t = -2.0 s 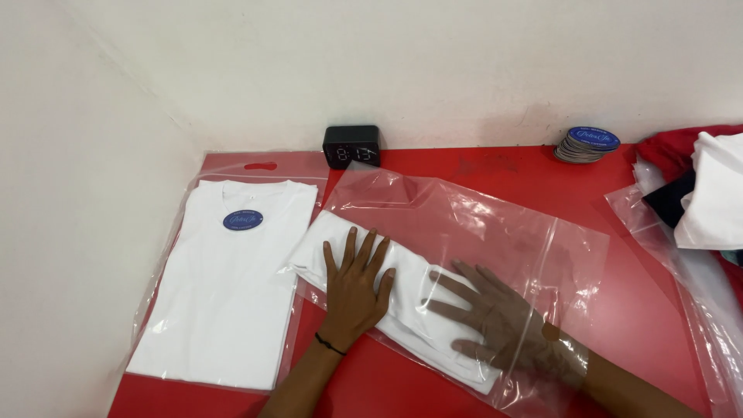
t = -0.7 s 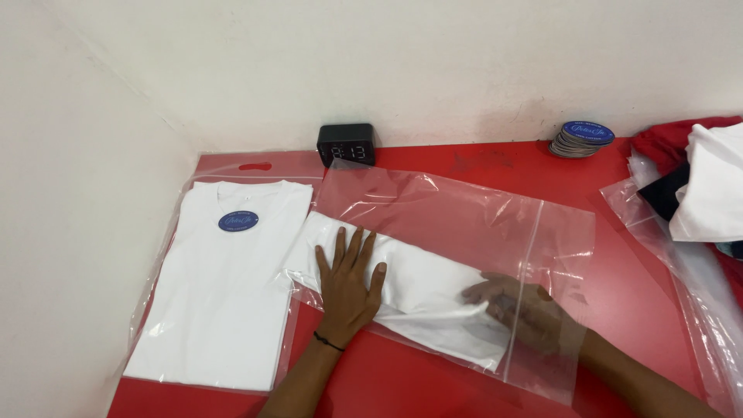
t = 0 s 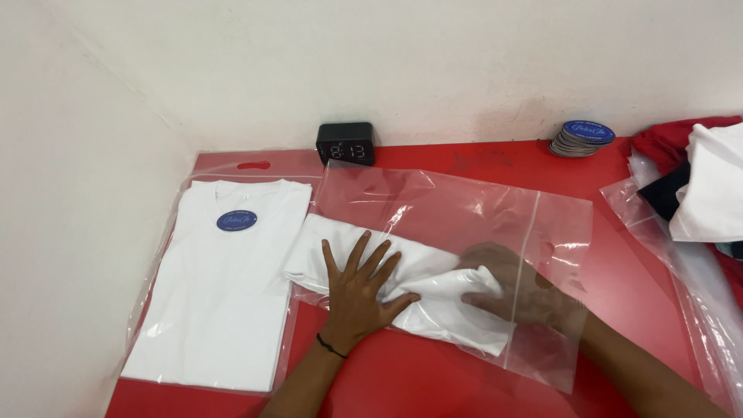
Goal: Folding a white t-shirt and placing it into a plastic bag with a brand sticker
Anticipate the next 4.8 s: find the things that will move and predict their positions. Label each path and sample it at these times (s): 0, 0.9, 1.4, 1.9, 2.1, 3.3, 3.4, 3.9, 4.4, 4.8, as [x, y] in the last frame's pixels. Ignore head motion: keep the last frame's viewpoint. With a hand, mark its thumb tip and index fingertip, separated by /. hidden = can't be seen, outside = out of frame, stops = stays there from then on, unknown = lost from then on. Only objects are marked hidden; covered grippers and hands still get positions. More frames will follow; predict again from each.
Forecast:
white t-shirt: [401, 286] [417, 276] [417, 276] [415, 277] [415, 276] [444, 292] [444, 291] [444, 292] [444, 290] [442, 285]
clear plastic bag: [446, 269] [449, 273] [447, 272] [445, 273] [444, 271] [473, 297] stops
left hand: [420, 294]/[401, 255] [430, 308]/[388, 235] [428, 310]/[374, 234] [428, 314]/[375, 235] [425, 309]/[367, 233] [408, 295]/[358, 231] stops
right hand: [463, 297]/[455, 265] [494, 207]/[501, 185] [456, 267]/[447, 259] [450, 265]/[450, 244] [445, 265]/[430, 251] [437, 261]/[431, 220] [429, 260]/[427, 216] [423, 255]/[402, 233] [407, 253]/[398, 237] [397, 243]/[398, 217]

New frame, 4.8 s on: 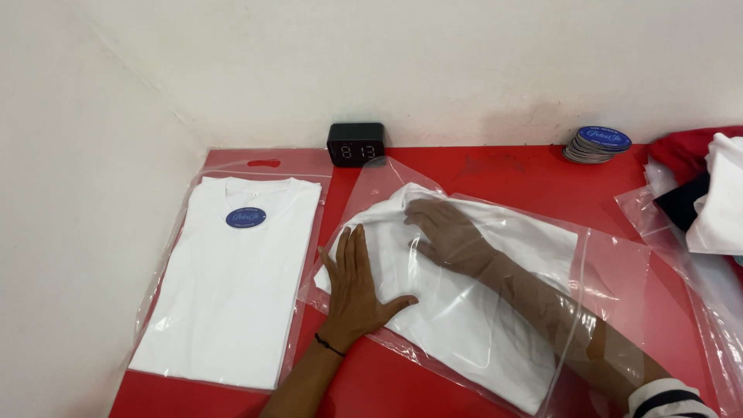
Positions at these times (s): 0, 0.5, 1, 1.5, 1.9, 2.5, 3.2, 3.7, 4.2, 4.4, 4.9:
white t-shirt: [450, 288] [447, 286] [443, 280] [445, 278] [445, 279] [437, 277] [443, 278] [441, 283] stops
clear plastic bag: [482, 297] [479, 297] [475, 292] [476, 288] [473, 287] [468, 287] [472, 286] [470, 289] [467, 289] stops
left hand: [417, 301]/[364, 232] [419, 302]/[364, 230] [419, 304]/[366, 230] [412, 288]/[380, 237] [410, 284]/[378, 235] [410, 284]/[376, 236] [403, 214]/[378, 192] [399, 226]/[366, 199] [414, 230]/[387, 197] stops
right hand: [406, 245]/[407, 219] [394, 237]/[389, 202] [378, 227]/[375, 192] [486, 268]/[500, 222] [530, 289]/[549, 243] [518, 280]/[535, 232] [498, 286]/[514, 230] [517, 284]/[529, 228] [509, 291]/[522, 229] [511, 282]/[531, 221] [512, 280]/[521, 230]

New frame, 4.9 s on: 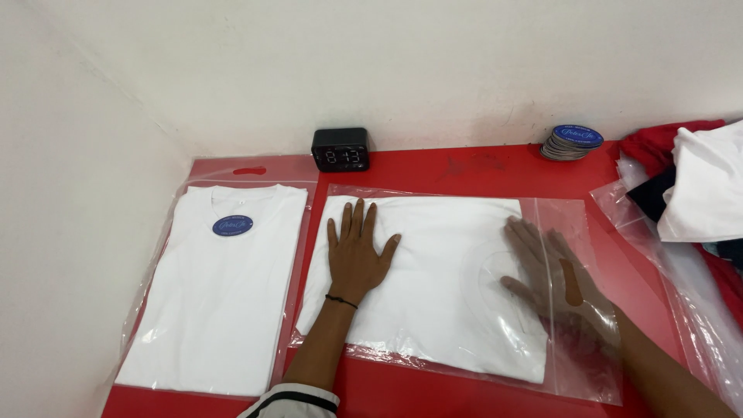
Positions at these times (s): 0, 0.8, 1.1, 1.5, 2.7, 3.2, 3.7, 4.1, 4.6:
blue oval brand sticker: [577, 136] [574, 134] [567, 135] [571, 138] [612, 247] [517, 267] [463, 275] stops
left hand: [399, 235]/[374, 206] [395, 237]/[371, 205] [395, 237]/[370, 205] [395, 236]/[370, 205] [377, 233]/[373, 206] [376, 231]/[373, 207] unknown
right hand: [496, 277]/[503, 228] [572, 152]/[585, 122] [576, 146]/[575, 129] [570, 148]/[571, 136] [611, 260]/[607, 233] [537, 271]/[525, 257] [476, 276]/[466, 254] [505, 270]/[499, 257] [631, 237]/[647, 207]

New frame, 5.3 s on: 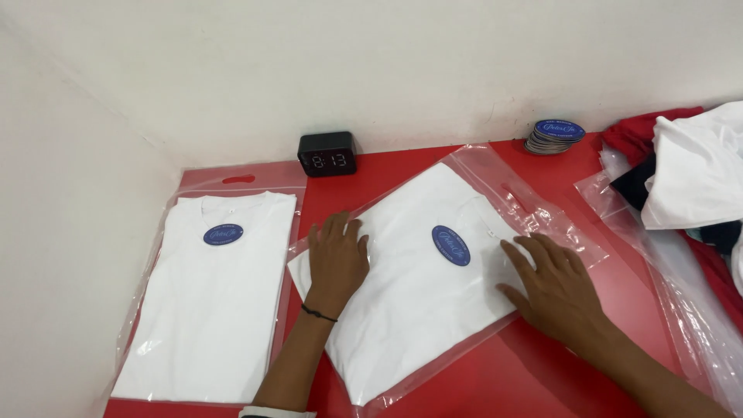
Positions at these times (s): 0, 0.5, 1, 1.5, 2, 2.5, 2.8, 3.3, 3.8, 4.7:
white t-shirt: [409, 279] [441, 292] [453, 303] stops
clear plastic bag: [434, 267] [444, 279] [452, 286] [450, 283] [448, 281] [449, 278] [448, 277] [449, 277] [451, 284] [450, 283]
blue oval brand sticker: [450, 245] [448, 238] [447, 247] [439, 250] [437, 249] [434, 251] [434, 250] [431, 252] [432, 246] [436, 244]
left hand: [363, 238]/[358, 223] [393, 252]/[392, 237] [396, 232]/[397, 212] [402, 212]/[394, 194] [402, 210]/[393, 192] [402, 211]/[393, 190] [403, 210]/[394, 190] [402, 211]/[396, 190] [401, 209]/[397, 189] [416, 205]/[409, 188]
right hand: [501, 286]/[507, 242] [487, 274]/[491, 235] [472, 246]/[470, 219] [419, 213]/[415, 194] [419, 212]/[412, 193] [419, 211]/[411, 191] [420, 213]/[404, 192] [421, 215]/[408, 192] [426, 208]/[426, 185] [445, 216]/[447, 187]

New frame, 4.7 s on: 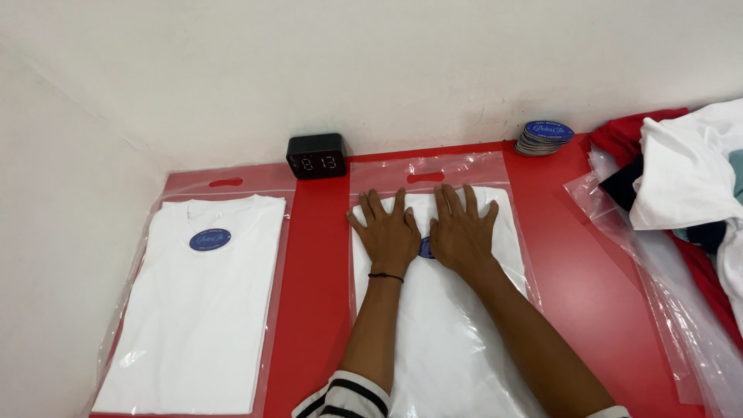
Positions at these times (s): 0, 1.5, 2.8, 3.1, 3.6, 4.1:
right hand: [436, 219]/[438, 190] [428, 221]/[413, 193] [455, 212]/[458, 188] [439, 230]/[457, 194] [434, 244]/[456, 209] [448, 224]/[465, 199]

